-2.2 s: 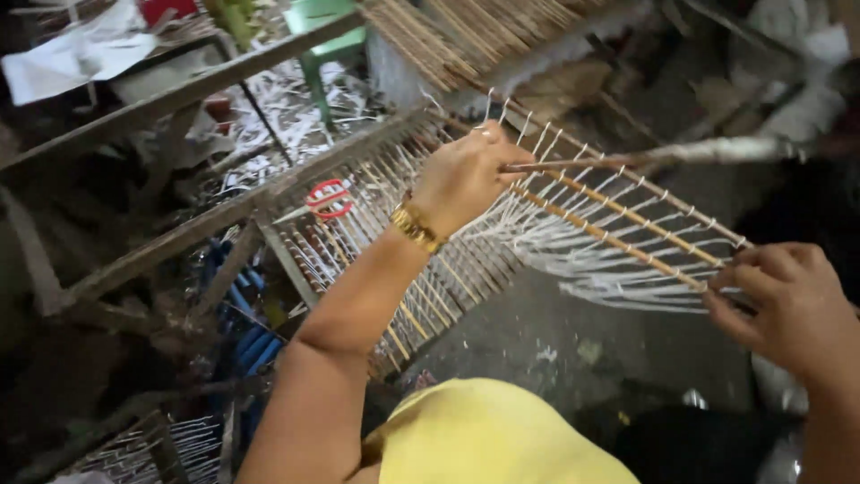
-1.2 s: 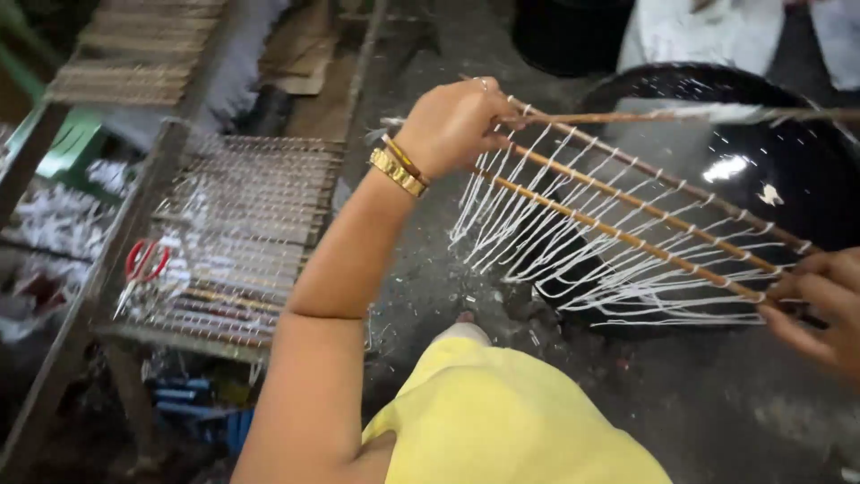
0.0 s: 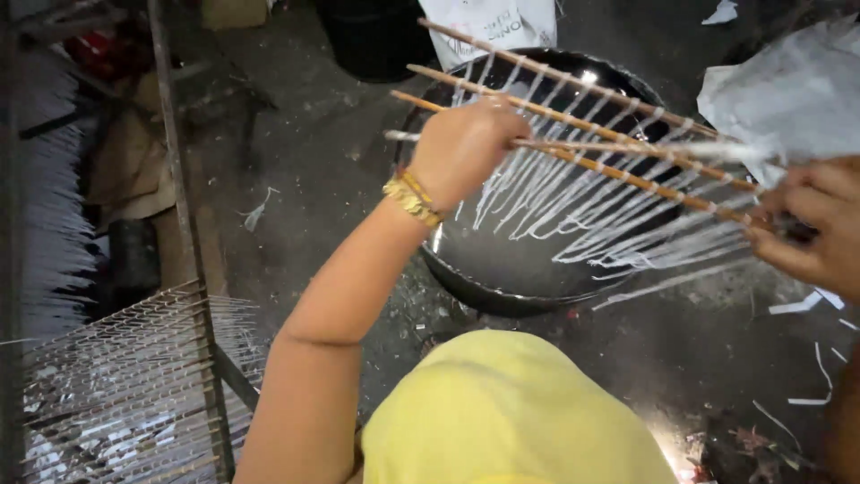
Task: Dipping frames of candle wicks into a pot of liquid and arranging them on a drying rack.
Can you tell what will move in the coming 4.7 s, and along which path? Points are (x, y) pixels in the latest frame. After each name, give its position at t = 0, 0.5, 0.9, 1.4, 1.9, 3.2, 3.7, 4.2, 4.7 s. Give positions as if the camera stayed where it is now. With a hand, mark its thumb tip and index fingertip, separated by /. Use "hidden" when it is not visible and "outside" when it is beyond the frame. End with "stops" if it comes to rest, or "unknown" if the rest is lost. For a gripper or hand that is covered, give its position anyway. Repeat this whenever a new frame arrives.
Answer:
bunch of wooden rods with hanging white wicks: (591, 151) (605, 73) (535, 173) (527, 199) (530, 163) (526, 163) (523, 164) (563, 98) (594, 9)
thin wooden stick with white wax coating: (625, 148) (428, 189) (370, 337) (427, 371) (388, 327) (426, 289) (423, 289) (467, 236) (570, 181)
left hand: (510, 132)/(521, 136) (399, 244)/(395, 223) (388, 395)/(388, 396) (431, 411)/(427, 422) (400, 378)/(404, 368) (434, 349)/(434, 337) (427, 352)/(429, 340) (437, 291)/(444, 280) (521, 230)/(525, 206)
right hand: (747, 226)/(756, 213) (724, 71)/(734, 62) (631, 235)/(636, 228) (604, 267)/(613, 258) (626, 191)/(629, 182) (606, 202)/(608, 195) (597, 203)/(598, 197) (682, 121)/(692, 112) (737, 36)/(748, 16)

